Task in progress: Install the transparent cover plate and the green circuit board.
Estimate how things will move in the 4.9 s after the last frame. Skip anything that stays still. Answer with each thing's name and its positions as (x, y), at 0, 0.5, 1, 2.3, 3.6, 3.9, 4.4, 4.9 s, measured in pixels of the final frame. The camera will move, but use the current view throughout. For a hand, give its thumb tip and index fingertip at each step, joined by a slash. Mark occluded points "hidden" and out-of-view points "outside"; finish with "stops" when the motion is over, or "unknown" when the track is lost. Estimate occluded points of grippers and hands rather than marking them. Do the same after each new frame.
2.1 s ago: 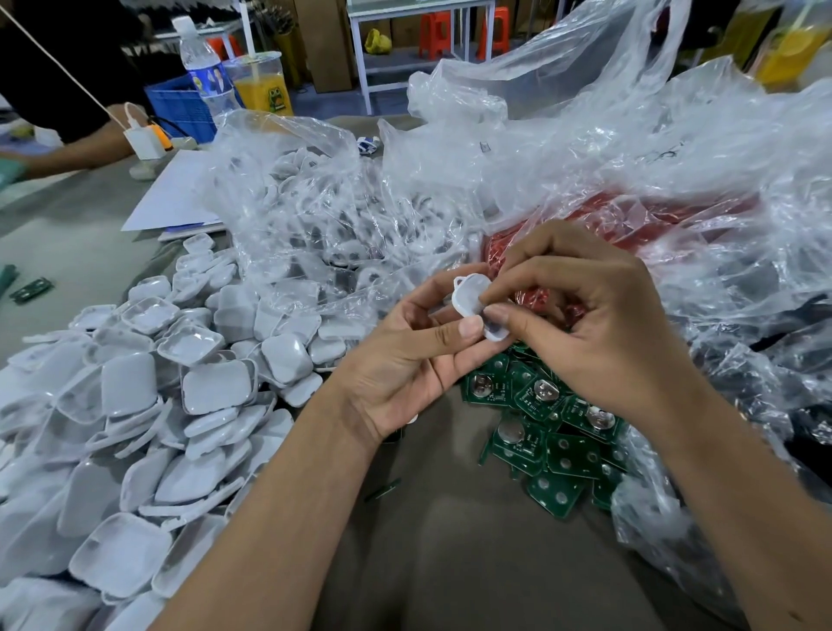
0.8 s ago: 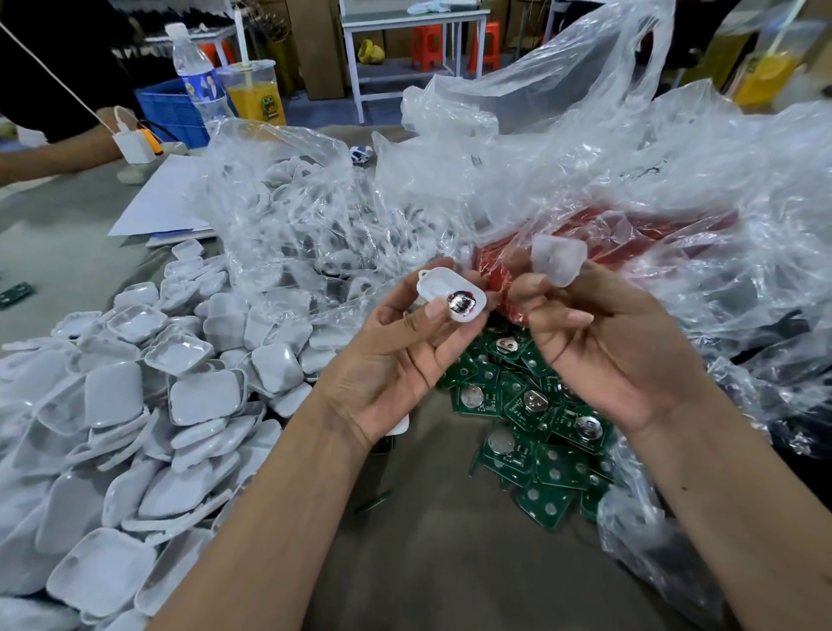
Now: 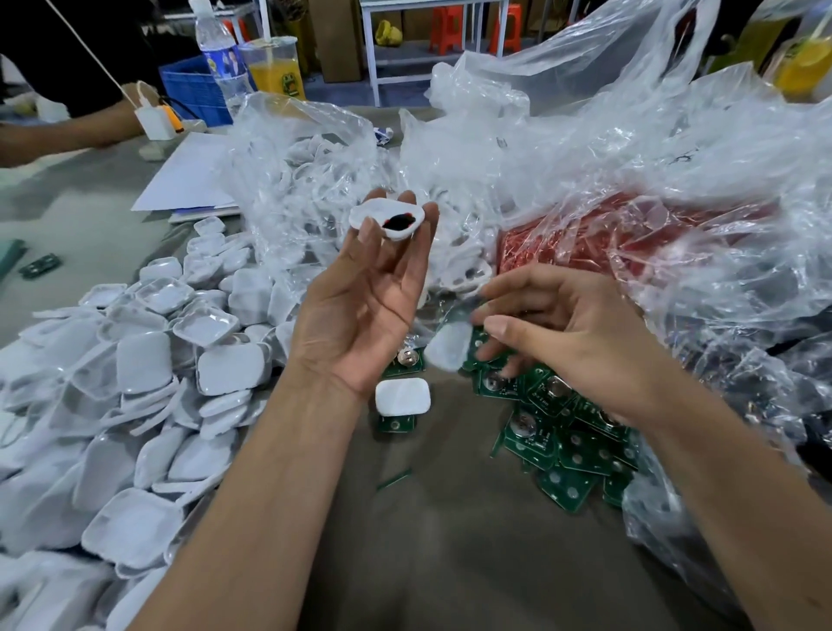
white plastic casing with loop and black button: (389, 219) (394, 225) (423, 238) (442, 254) (489, 284) (497, 290) stops
transparent cover plate: (449, 346) (448, 370) stops
transparent cover plate: hidden hidden hidden (530, 257) (558, 318) (561, 324) (557, 325) (563, 329)
left hand: (397, 233)/(406, 197) (400, 232)/(409, 210) (428, 248)/(427, 215) (445, 263)/(447, 233) (499, 316)/(477, 266) (511, 321)/(485, 271) (516, 317)/(482, 276) (515, 322)/(488, 277)
right hand: (494, 326)/(488, 302) (473, 336)/(464, 319) (517, 166)/(507, 176) (535, 270)/(513, 260) (530, 256)/(505, 290) (504, 296)/(499, 318) (503, 296)/(495, 312) (505, 300)/(482, 305)

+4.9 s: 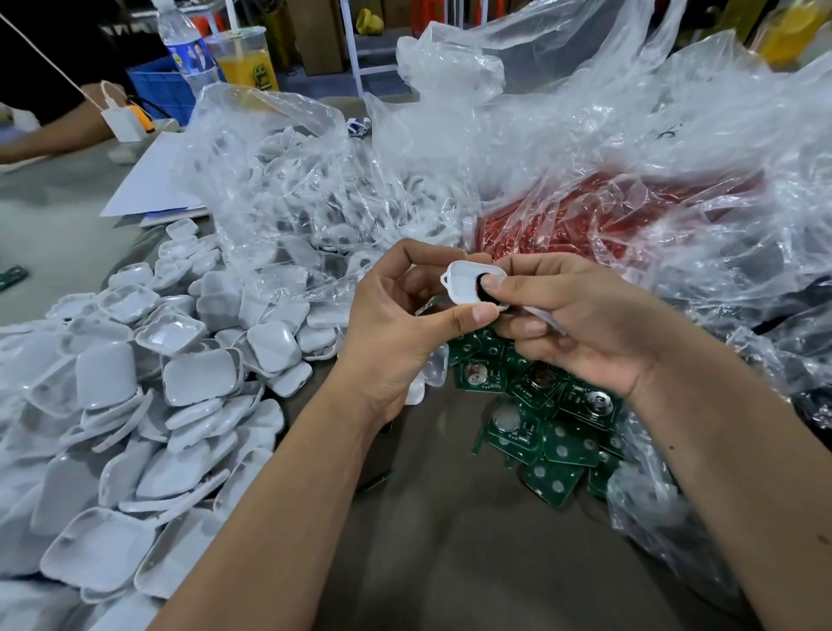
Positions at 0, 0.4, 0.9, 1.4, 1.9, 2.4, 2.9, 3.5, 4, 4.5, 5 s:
white plastic casing with loop and black button: (474, 285) (472, 284) (461, 271) (476, 283) (458, 260) (479, 274) (492, 274) (499, 268) (502, 266) (503, 267) (511, 272)
transparent cover plate: (543, 317) (539, 317) (541, 286) (536, 274) (511, 251) (501, 238) (500, 249) (528, 292) (553, 266) (555, 231) (515, 262)
left hand: (491, 313)/(462, 268) (492, 309)/(463, 265) (471, 296)/(448, 243) (492, 313)/(467, 266) (478, 292)/(444, 248) (501, 300)/(464, 261) (516, 299)/(476, 258) (523, 301)/(493, 256) (524, 295)/(489, 253) (523, 290)/(484, 252) (541, 294)/(492, 258)
right hand: (482, 290)/(461, 297) (475, 289)/(478, 286) (509, 257)/(495, 264) (480, 280)/(492, 267) (511, 248)/(516, 227) (503, 236)/(503, 222) (513, 243)/(514, 242) (508, 268)/(517, 292) (544, 217)/(540, 262) (564, 230)/(560, 209) (525, 243)/(537, 241)

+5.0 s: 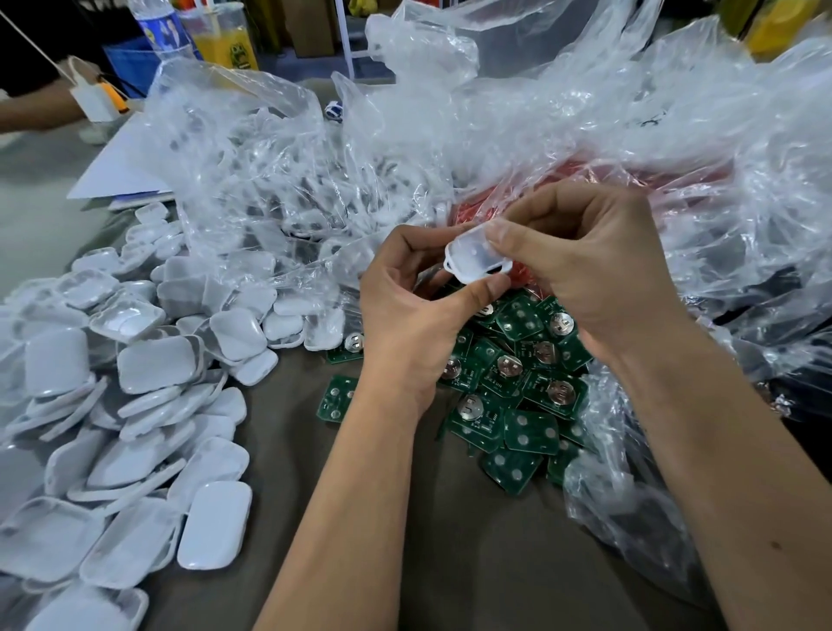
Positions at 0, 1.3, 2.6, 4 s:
white plastic casing with loop and black button: (476, 260) (473, 251) (423, 231) (424, 238)
transparent cover plate: (478, 250) (475, 249) (424, 229) (425, 237)
left hand: (505, 282)/(457, 246) (493, 277)/(458, 236) (443, 251)/(414, 219) (433, 261)/(414, 225)
right hand: (489, 230)/(500, 228) (545, 173)/(541, 200) (495, 215)/(482, 249) (454, 318)/(464, 314)

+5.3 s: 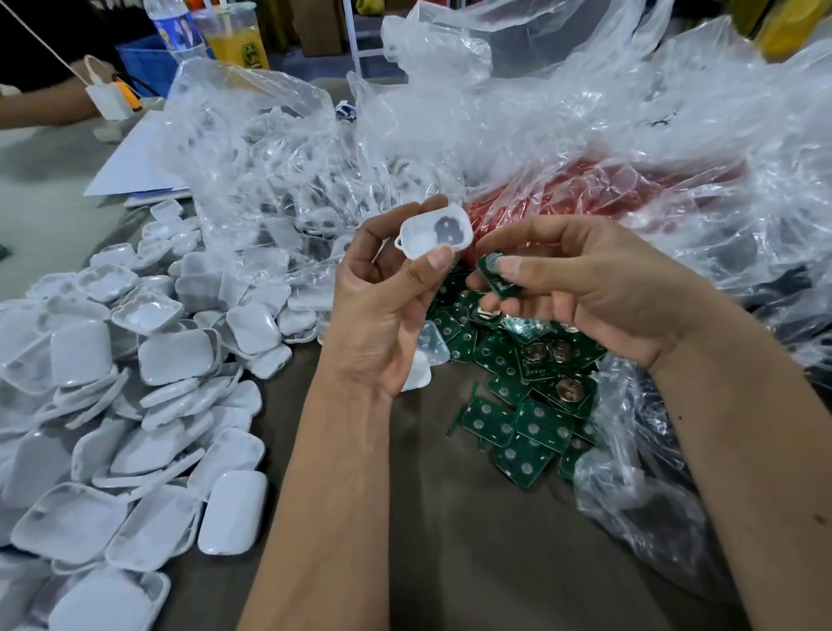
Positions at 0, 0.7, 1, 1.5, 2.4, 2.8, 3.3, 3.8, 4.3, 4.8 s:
white plastic casing with loop and black button: (434, 233) (480, 258) (472, 258) (479, 260) (478, 257) (479, 259) (487, 258) (477, 238) (484, 258) (488, 263)
transparent cover plate: (435, 232) (482, 256) (472, 257) hidden hidden hidden hidden hidden hidden hidden
green circuit board with coin cell: (501, 275) (511, 215) (497, 231) (484, 238) (483, 245) (483, 249) (489, 255) (480, 236) (483, 258) (488, 266)
left hand: (446, 260)/(425, 218) (515, 259)/(462, 246) (504, 259)/(452, 244) (514, 259)/(466, 242) (513, 260)/(467, 238) (510, 263)/(466, 244) (521, 269)/(477, 244) (478, 242)/(472, 215) (463, 257)/(497, 250) (481, 257)/(499, 255)
right hand: (510, 272)/(482, 257) (519, 207)/(528, 194) (506, 219)/(514, 211) (491, 224)/(502, 215) (493, 227)/(503, 223) (485, 231)/(504, 233) (493, 240)/(511, 232) (542, 189)/(540, 207) (492, 239)/(490, 221) (487, 263)/(490, 241)

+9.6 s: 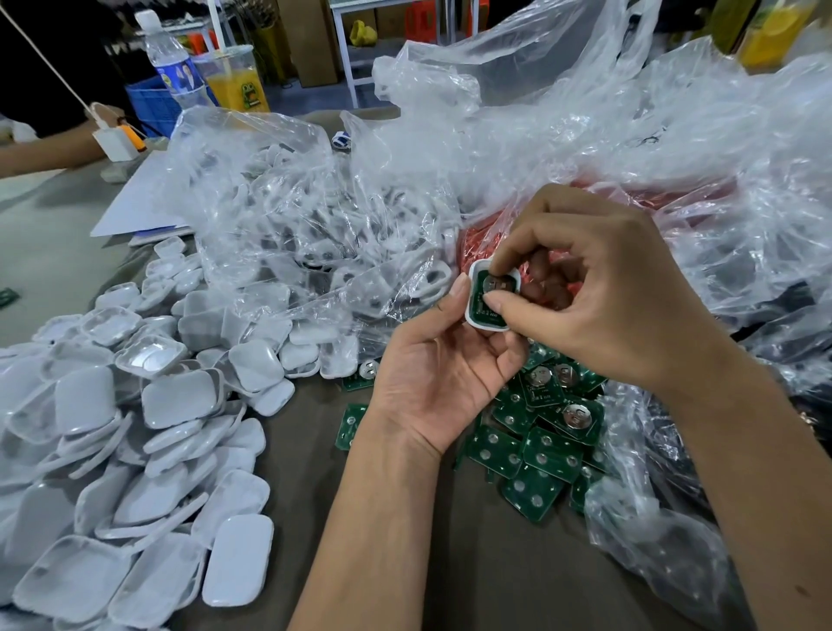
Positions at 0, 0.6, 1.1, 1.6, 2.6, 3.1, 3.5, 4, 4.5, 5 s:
right hand: (489, 294)/(500, 280) (492, 290)/(504, 277) (494, 291)/(505, 276) (493, 291)/(507, 278) (493, 294)/(505, 283) (493, 291)/(505, 282) (493, 294)/(502, 284) (489, 296)/(501, 277) (486, 296)/(497, 281) (480, 290)/(513, 266)

